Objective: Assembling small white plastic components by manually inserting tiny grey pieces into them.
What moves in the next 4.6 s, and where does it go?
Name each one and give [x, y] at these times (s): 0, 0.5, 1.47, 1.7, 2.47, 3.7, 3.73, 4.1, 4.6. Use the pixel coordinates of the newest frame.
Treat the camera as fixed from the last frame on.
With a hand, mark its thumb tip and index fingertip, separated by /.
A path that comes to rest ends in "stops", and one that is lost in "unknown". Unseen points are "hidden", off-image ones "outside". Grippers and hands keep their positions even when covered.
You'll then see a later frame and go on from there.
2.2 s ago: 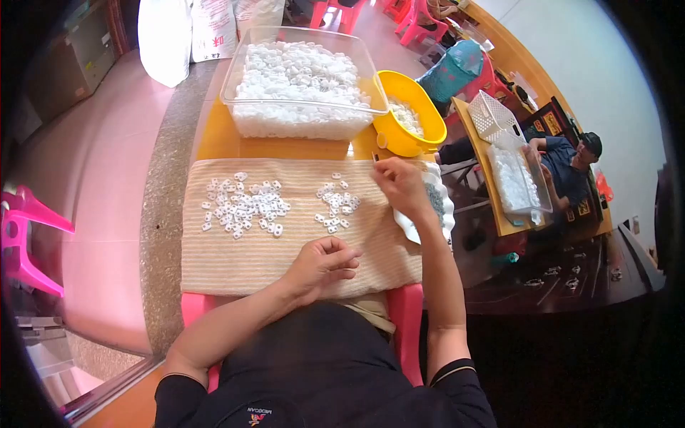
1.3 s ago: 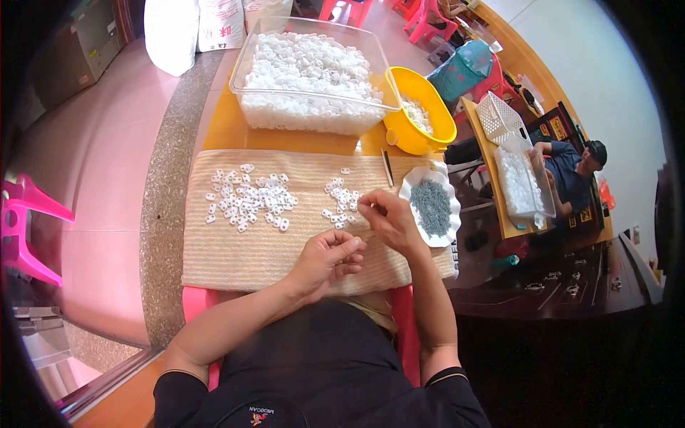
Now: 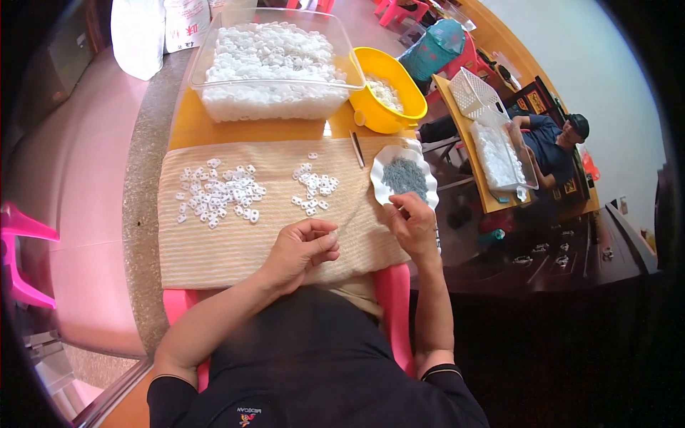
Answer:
right hand: [390, 206]/[392, 201] [396, 218]/[403, 206] [390, 219]/[397, 207] [391, 219]/[399, 212] [394, 220]/[396, 217] [342, 236]/[341, 235] stops

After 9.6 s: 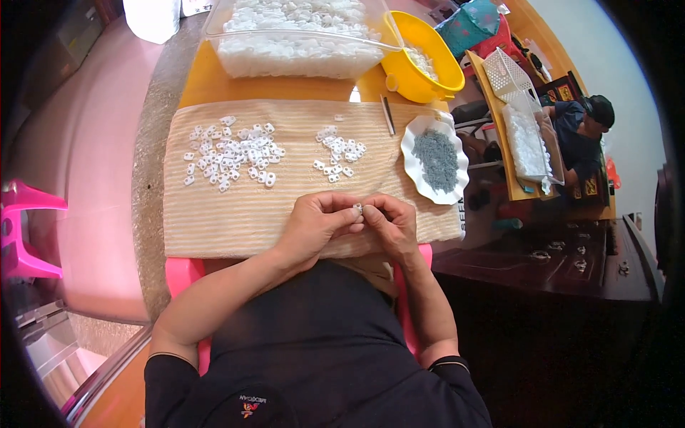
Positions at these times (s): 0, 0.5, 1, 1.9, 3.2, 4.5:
small white plastic base piece: [359, 209] [358, 211] [359, 205] [388, 241] [382, 231] [344, 199]
small white plastic cover piece: hidden hidden [273, 178] [273, 178] hidden [360, 195]
left hand: [357, 210]/[362, 204] [359, 214]/[362, 205] [358, 209]/[361, 201] [381, 247]/[390, 232] [375, 237]/[382, 224] [342, 201]/[344, 195]
right hand: [365, 208]/[360, 210] [365, 208]/[360, 211] [373, 202]/[365, 202] [277, 188]/[279, 176] [293, 214]/[292, 194] [361, 202]/[356, 186]

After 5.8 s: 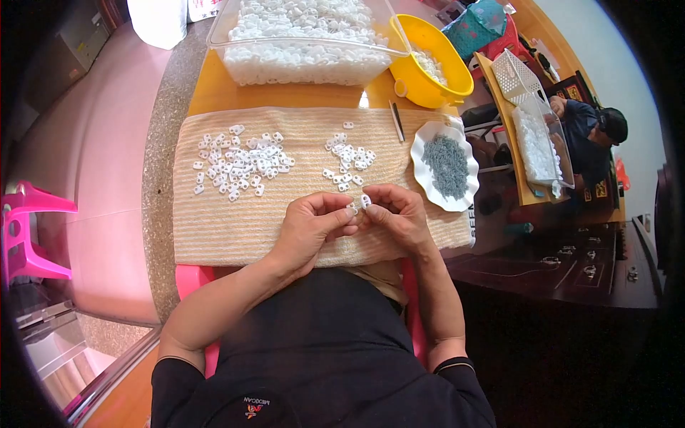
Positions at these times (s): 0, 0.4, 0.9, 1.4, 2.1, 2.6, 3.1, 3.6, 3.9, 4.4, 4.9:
small white plastic cover piece: [365, 201] [366, 203] [365, 206] [363, 209] stops
left hand: [350, 210]/[352, 203] [351, 210]/[353, 204] [353, 213]/[354, 207] [353, 215]/[357, 209] [353, 215]/[356, 209] [352, 215]/[354, 210] [353, 213]/[355, 209] [355, 214]/[354, 212] [354, 218]/[350, 220] [356, 215]/[352, 219] [353, 208]/[352, 214]
right hand: [369, 207]/[363, 194] [370, 210]/[363, 195] [369, 212]/[363, 197] [367, 215]/[360, 199] [364, 216]/[358, 200] [364, 217]/[358, 202] [366, 216]/[359, 205] [366, 221]/[361, 208] [363, 225]/[357, 214] [360, 225]/[353, 208] [357, 222]/[355, 206]

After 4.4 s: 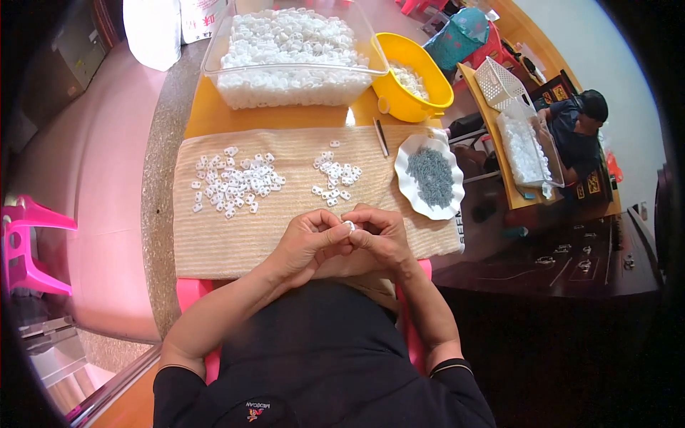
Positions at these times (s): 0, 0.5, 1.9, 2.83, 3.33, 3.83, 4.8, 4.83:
small pile of white plastic pieces: [335, 177] [335, 177] [335, 177] [335, 177] [335, 177] [326, 171] [296, 163] [292, 163]
left hand: [344, 227]/[341, 231] [341, 221]/[341, 226] [348, 231]/[347, 233] [361, 246]/[359, 245] [366, 255]/[363, 252] [366, 265]/[363, 259] stops
right hand: [349, 236]/[341, 221] [347, 235]/[344, 219] [415, 74]/[421, 66] [277, 177]/[260, 138] [342, 183]/[341, 156] [328, 193]/[330, 154] [287, 164]/[287, 150] [283, 164]/[283, 150]

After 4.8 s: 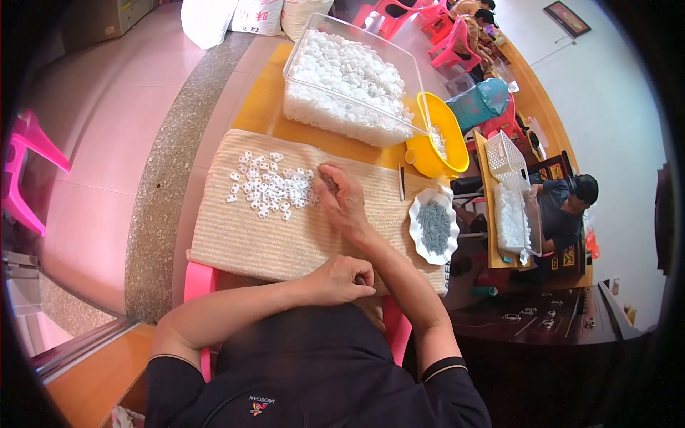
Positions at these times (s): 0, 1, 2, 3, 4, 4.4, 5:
small pile of white plastic pieces: [327, 184] [299, 188] [302, 194] [299, 193] [283, 170] stops
small white plastic piece: hidden [337, 226] [337, 226] [337, 226] [337, 226] [336, 225] [293, 177]
right hand: [319, 183]/[322, 170] [295, 166]/[296, 157] [336, 194]/[335, 180] [320, 211]/[322, 194] [337, 161]/[338, 147] [339, 225]/[334, 214] [300, 182]/[297, 175]

